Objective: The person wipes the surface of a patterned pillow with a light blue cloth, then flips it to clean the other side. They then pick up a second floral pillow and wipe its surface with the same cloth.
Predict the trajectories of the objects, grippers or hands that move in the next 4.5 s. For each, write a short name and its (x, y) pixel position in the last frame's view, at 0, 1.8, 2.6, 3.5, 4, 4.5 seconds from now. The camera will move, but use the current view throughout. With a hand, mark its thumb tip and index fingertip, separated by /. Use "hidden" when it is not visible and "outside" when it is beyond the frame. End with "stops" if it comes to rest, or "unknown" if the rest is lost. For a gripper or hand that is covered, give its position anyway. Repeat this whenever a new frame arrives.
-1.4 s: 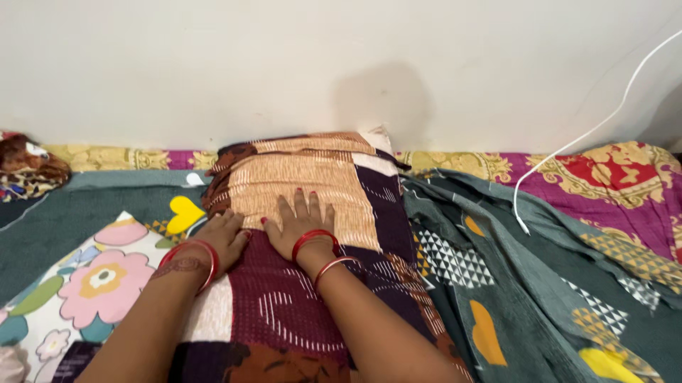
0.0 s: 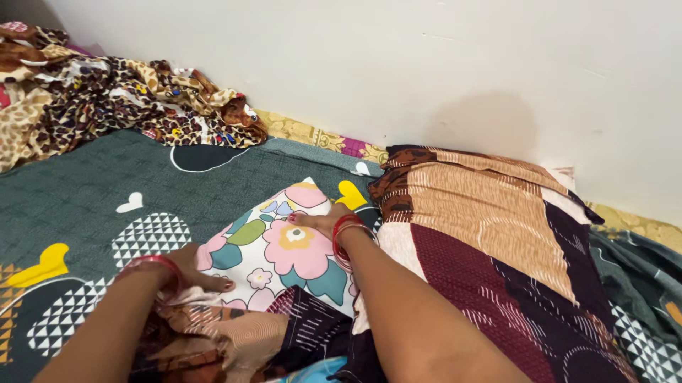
white floral pillow: (266, 266) outside outside outside stops
maroon and tan patchwork pillowcase: (240, 335) (240, 335) (240, 335) (227, 328) (308, 218) (308, 218)
left hand: (225, 288)/(205, 243) outside outside outside/(47, 342) outside outside
right hand: (294, 218)/(328, 217) outside outside (208, 293)/(224, 273) (209, 199)/(208, 169) outside

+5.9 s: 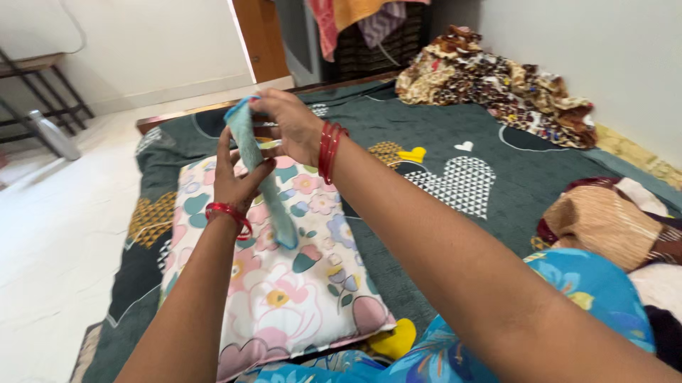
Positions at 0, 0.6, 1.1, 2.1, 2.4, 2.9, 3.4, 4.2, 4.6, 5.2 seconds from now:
light blue cloth: (259, 170) (235, 190) (241, 216) (252, 220) (253, 238) (260, 229) (263, 231) (304, 213) (247, 230) (242, 244)
left hand: (271, 168)/(228, 132) (173, 222)/(159, 219) (167, 216)/(162, 225) (246, 233)/(241, 241) (204, 254)/(207, 265) (202, 266)/(203, 274) (205, 265)/(204, 276) (220, 269)/(198, 253) (221, 270)/(189, 253) (223, 263)/(190, 248)
right hand: (253, 103)/(247, 105) (299, 118)/(305, 117) (311, 136)/(318, 141) (283, 173)/(276, 183) (281, 187)/(283, 190) (214, 271)/(220, 234) (231, 269)/(241, 225) (293, 232)/(279, 213) (252, 258)/(229, 243) (241, 263)/(219, 255)

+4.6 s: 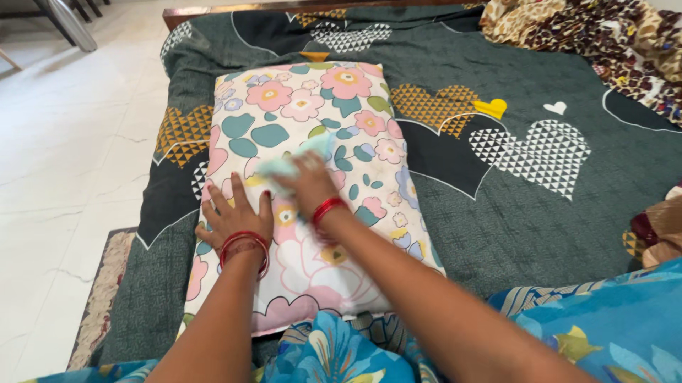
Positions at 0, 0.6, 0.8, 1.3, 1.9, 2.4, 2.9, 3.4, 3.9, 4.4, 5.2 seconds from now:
light blue cloth: (298, 162) (294, 177) (366, 157) (325, 188) (284, 204) (304, 175) (392, 161) (322, 189) (323, 152) (371, 158) (339, 157)
left hand: (266, 202)/(233, 178) (269, 195)/(233, 171) (274, 191)/(236, 173) (259, 205)/(240, 182) (254, 209)/(245, 182) (250, 187)/(247, 193) (276, 214)/(237, 192) (277, 215)/(240, 191) (280, 214)/(243, 191) stops
right hand: (299, 193)/(276, 173) (288, 198)/(266, 185) (369, 182)/(354, 155) (326, 207)/(313, 189) (286, 222)/(265, 207) (304, 200)/(303, 157) (399, 182)/(399, 156) (328, 209)/(324, 186) (323, 174)/(327, 140) (371, 179)/(374, 156) (345, 182)/(342, 157)

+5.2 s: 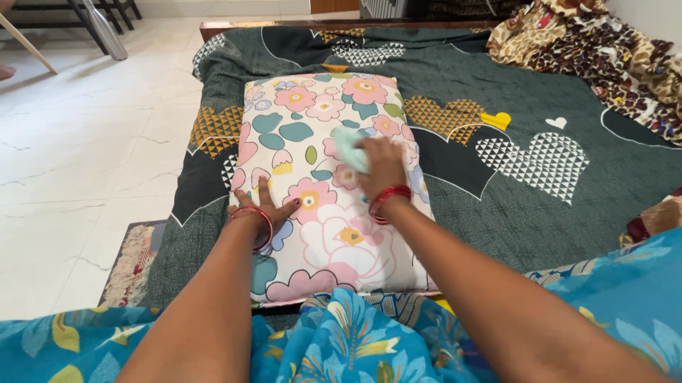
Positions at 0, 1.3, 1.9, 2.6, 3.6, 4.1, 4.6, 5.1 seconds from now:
white floral pillow: (328, 170) (328, 170) (328, 170) (328, 170) (335, 185) (336, 133) (320, 172) (325, 171)
light blue cloth: (353, 150) (356, 141) (366, 164) (322, 189) (433, 159) (404, 99) (404, 158) (413, 136)
left hand: (301, 203)/(262, 179) (306, 204)/(264, 177) (307, 204)/(265, 178) (304, 193)/(264, 172) (254, 170)/(220, 199) (278, 51)/(259, 62) (225, 126)/(202, 141) (215, 120)/(205, 135)
right hand: (357, 173)/(355, 150) (361, 163)/(356, 141) (383, 179)/(374, 162) (320, 209)/(324, 179) (425, 157)/(424, 152) (414, 92)/(404, 98) (409, 149)/(401, 155) (437, 122)/(420, 125)

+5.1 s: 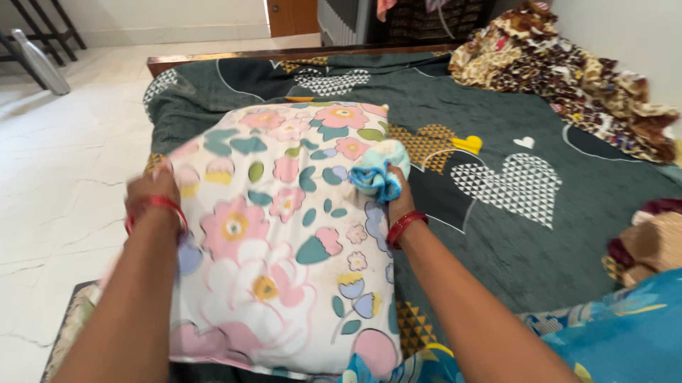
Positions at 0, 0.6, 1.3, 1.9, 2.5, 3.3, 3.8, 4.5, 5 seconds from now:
white floral pillow: (279, 223) (331, 198) (326, 211) stops
light blue cloth: (380, 170) (368, 221) (314, 191) (300, 194) (352, 202) outside (316, 166) (326, 147) (390, 137)
left hand: (167, 165)/(158, 181) (283, 178)/(275, 162) (278, 217)/(260, 191) (272, 224)/(251, 198) (280, 235)/(254, 206) (277, 229)/(262, 201) (282, 202)/(271, 176) (286, 192)/(258, 161) (280, 194)/(248, 171)
right hand: (403, 155)/(387, 158) (379, 209)/(395, 221) (313, 217)/(301, 201) (294, 222)/(288, 204) (346, 229)/(343, 208) (333, 13)/outside (317, 185)/(314, 154) (335, 163)/(329, 149) (391, 146)/(386, 135)

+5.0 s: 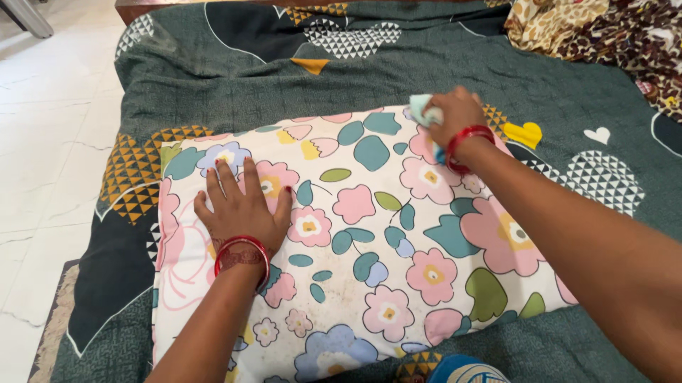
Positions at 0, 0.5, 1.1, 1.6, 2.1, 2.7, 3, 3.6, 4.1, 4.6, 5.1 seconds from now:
light blue cloth: (427, 115) (377, 114) (322, 125) (293, 167) (363, 124) (388, 109) (354, 144) (417, 118) (342, 150) (327, 186) (362, 149)
right hand: (429, 127)/(423, 112) (389, 125)/(370, 111) (344, 145)/(321, 131) (307, 197)/(288, 180) (376, 142)/(365, 116) (405, 136)/(405, 99) (360, 173)/(363, 145) (418, 139)/(427, 113) (365, 172)/(343, 151) (359, 209)/(337, 184) (367, 180)/(376, 141)

